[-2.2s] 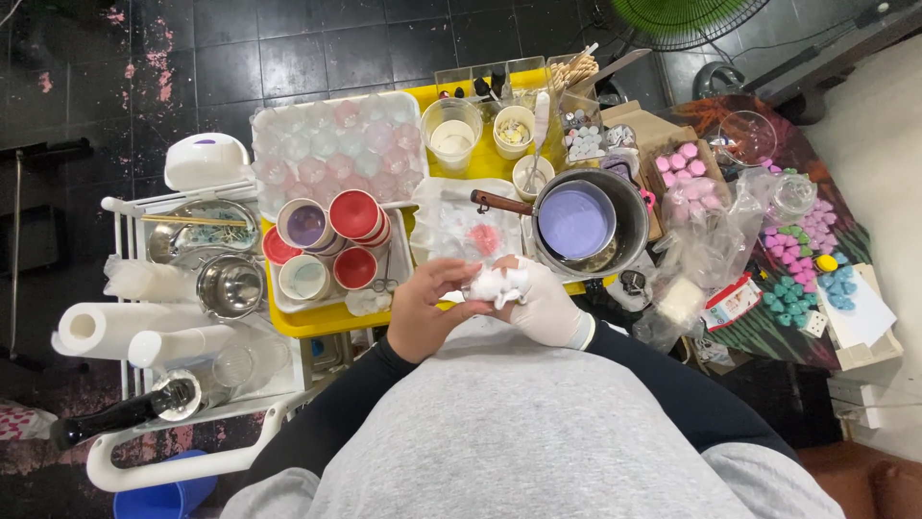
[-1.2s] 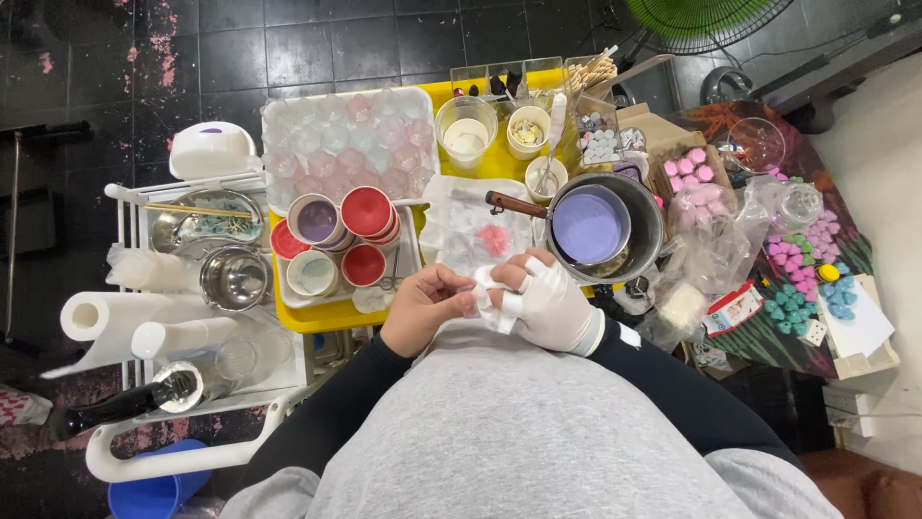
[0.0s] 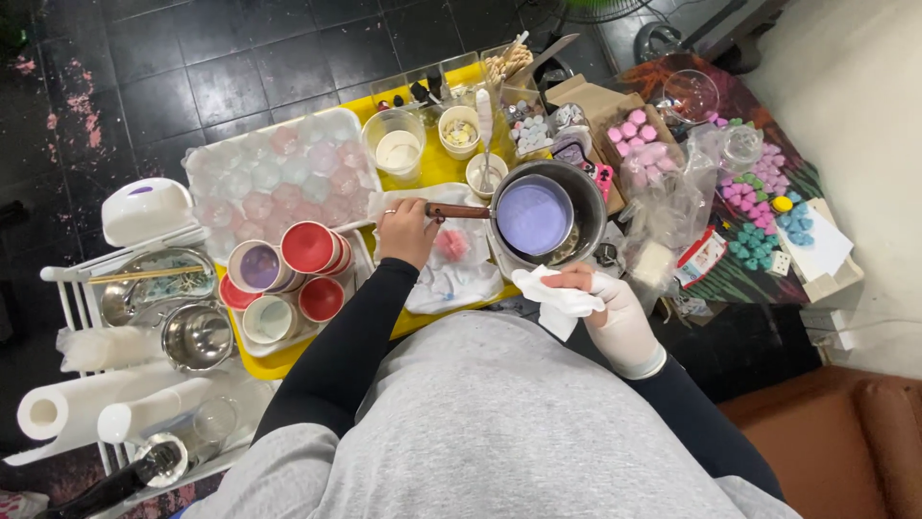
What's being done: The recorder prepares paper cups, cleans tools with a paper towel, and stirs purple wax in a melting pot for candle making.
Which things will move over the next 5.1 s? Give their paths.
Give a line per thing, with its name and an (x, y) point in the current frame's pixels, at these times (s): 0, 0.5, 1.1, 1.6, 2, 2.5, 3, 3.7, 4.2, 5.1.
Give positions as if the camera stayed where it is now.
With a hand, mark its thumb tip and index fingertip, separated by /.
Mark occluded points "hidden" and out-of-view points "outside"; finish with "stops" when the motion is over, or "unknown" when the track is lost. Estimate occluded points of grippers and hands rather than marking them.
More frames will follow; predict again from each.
crumpled white paper towel: (556, 300) (554, 296) (521, 296) (438, 270) (456, 283) (457, 299) (446, 300) (451, 298) (450, 303) (482, 303)
left hand: (437, 221)/(428, 209) (464, 228)/(450, 223) (437, 270)/(429, 266) (448, 313)/(444, 309) (458, 316)/(417, 309) (466, 325)/(427, 303) (437, 313)/(420, 288) (446, 313)/(426, 293) (439, 311)/(427, 292) (458, 316)/(449, 291)
right hand: (565, 299)/(545, 285) (559, 295)/(542, 280) (532, 299)/(522, 290) (455, 299)/(435, 285) (461, 295)/(450, 285) (467, 293)/(458, 307) (452, 309)/(426, 295) (464, 309)/(447, 300) (459, 310)/(446, 303) (505, 312)/(490, 306)

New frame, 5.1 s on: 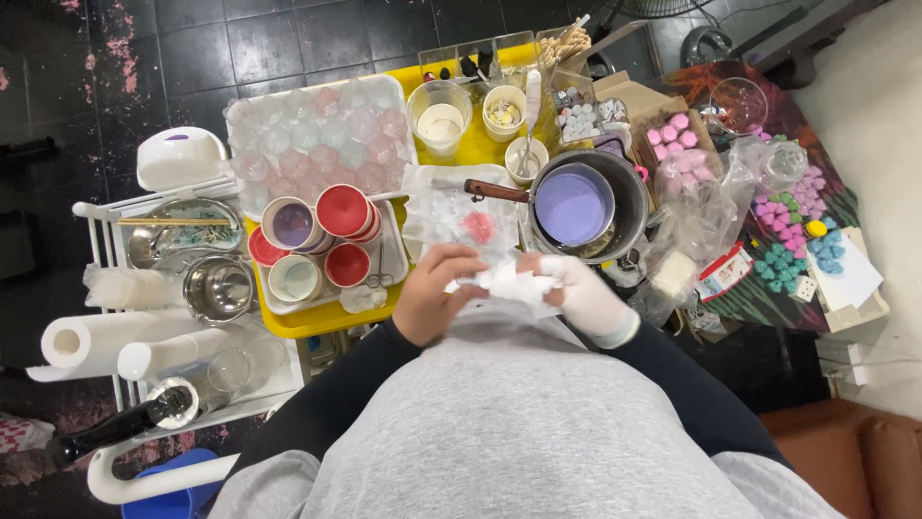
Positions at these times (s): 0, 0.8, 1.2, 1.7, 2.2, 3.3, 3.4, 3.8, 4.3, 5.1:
crumpled white paper towel: (511, 284) (619, 278) (564, 275) (415, 305) (294, 326) (344, 203) stops
small wooden-handled pot of purple wax: (573, 203) (573, 203) (573, 203) (573, 203) (573, 203) (573, 203) (573, 203) (573, 203) (573, 203) (548, 149)
white-handled metal stirring tool: (532, 105) (532, 105) (532, 105) (532, 105) (532, 105) (532, 105) (532, 105) (532, 105) (532, 105) (514, 68)
left hand: (484, 294)/(478, 268) (489, 209)/(479, 204) (476, 231)/(468, 214) (426, 307)/(425, 282) (300, 322)/(275, 326) (441, 293)/(442, 290) (456, 282)/(459, 280) (479, 227)/(483, 222) (508, 149)/(505, 120) (489, 136)/(496, 132)
right hand: (533, 296)/(517, 288) (620, 281)/(598, 259) (571, 284)/(559, 260) (453, 314)/(409, 305) (441, 308)/(419, 292) (601, 213)/(601, 223) (614, 215)/(614, 225) (643, 185)/(641, 195) (569, 82)/(572, 68) (518, 52)/(517, 37)

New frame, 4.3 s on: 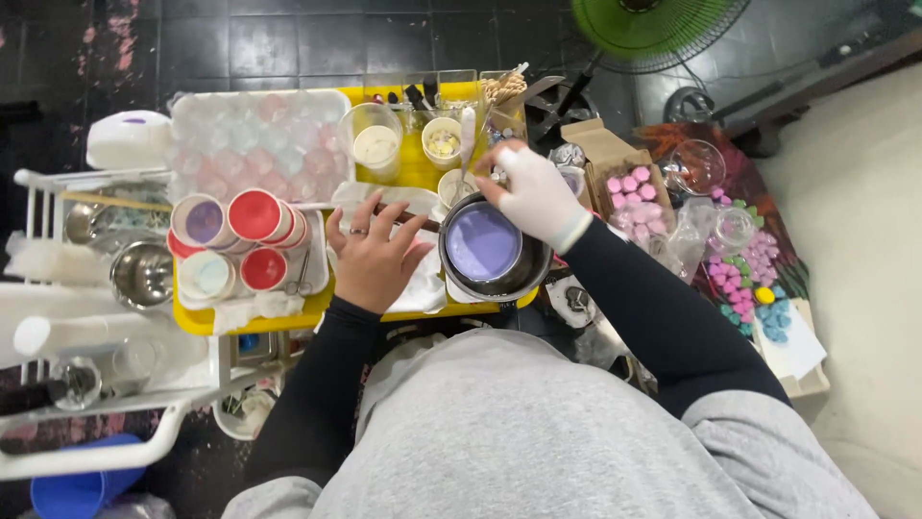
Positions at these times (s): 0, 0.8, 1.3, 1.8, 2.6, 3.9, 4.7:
white-handled metal stirring tool: (467, 138) (456, 146) (456, 158) (541, 166) (499, 243) (503, 243) (475, 240)
left hand: (426, 242)/(420, 217) (414, 223)/(421, 219) (411, 223)/(420, 215) (418, 230)/(418, 218) (417, 235)/(419, 226) (409, 234)/(417, 227) (410, 236)/(416, 228)
right hand: (480, 185)/(483, 171) (455, 131)/(454, 117) (455, 157)/(444, 139) (548, 158)/(553, 145) (475, 245)/(482, 234) (479, 246)/(492, 239) (453, 244)/(462, 235)

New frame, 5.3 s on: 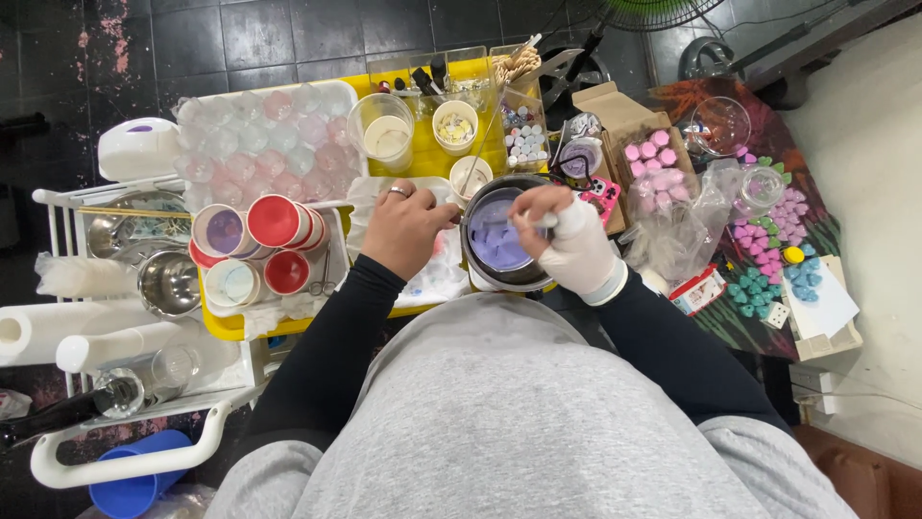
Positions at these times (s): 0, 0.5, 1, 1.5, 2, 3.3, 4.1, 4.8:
white-handled metal stirring tool: (539, 221) (518, 221) (540, 216) (528, 235) (528, 232) (561, 230) (552, 250) (537, 270)
left hand: (444, 221)/(455, 214) (447, 222)/(455, 213) (454, 230)/(453, 221) (450, 247)/(444, 237) stops
right hand: (518, 224)/(535, 216) (500, 225)/(515, 218) (526, 220)/(543, 210) (519, 247)/(531, 225) (517, 245)/(531, 226) (556, 241)/(566, 222) (527, 241)/(546, 249) (512, 265)/(531, 263)

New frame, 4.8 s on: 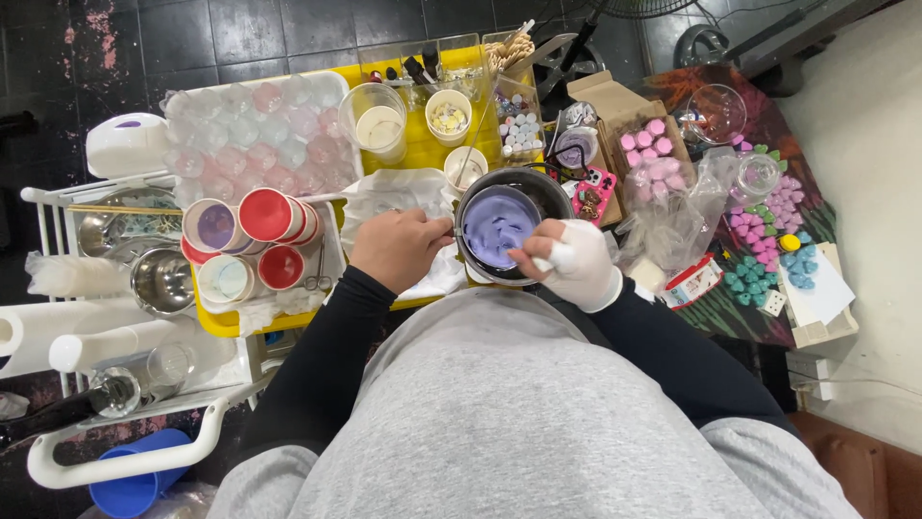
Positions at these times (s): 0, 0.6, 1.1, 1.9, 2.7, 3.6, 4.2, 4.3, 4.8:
white-handled metal stirring tool: (534, 259) (543, 202) (560, 189) (552, 246) (543, 243) (536, 240) (542, 241) (537, 239) (547, 212)
right hand: (509, 254)/(528, 252) (520, 189)/(537, 198) (559, 149)/(566, 162) (529, 233)/(544, 243) (516, 235)/(537, 240) (508, 235)/(533, 238) (520, 240)/(541, 243) (512, 244)/(531, 237) (525, 209)/(550, 210)

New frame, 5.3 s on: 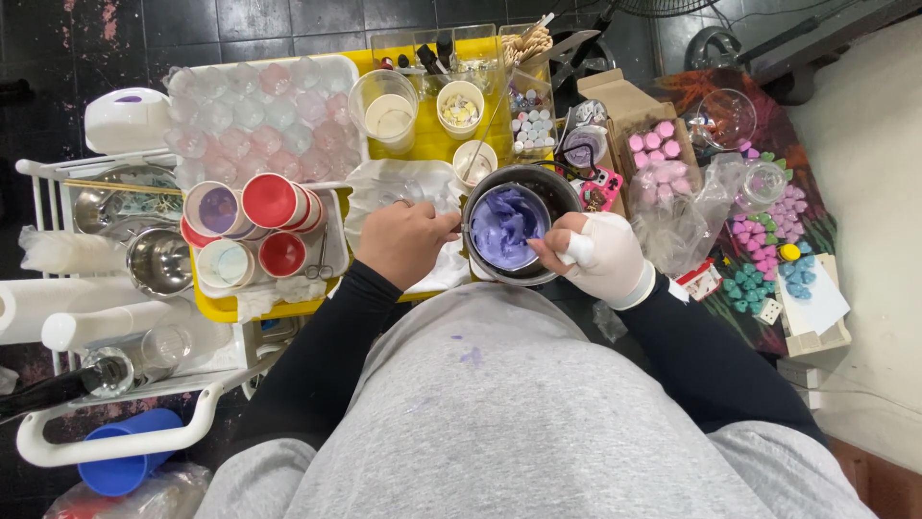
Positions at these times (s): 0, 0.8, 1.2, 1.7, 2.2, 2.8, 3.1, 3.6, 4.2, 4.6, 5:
white-handled metal stirring tool: (556, 254) (586, 230) (584, 226) (572, 226) (577, 232) (568, 249) (562, 253) (559, 251) (587, 234) (550, 248) (552, 239)
right hand: (529, 245)/(554, 251) (560, 224)/(576, 224) (554, 227)/(572, 221) (541, 206)/(556, 216) (566, 199)/(565, 216) (581, 212)/(571, 235) (579, 222)/(569, 243) (529, 239)/(545, 250) (560, 238)/(567, 235) (529, 266)/(546, 250) (528, 244)/(555, 237)

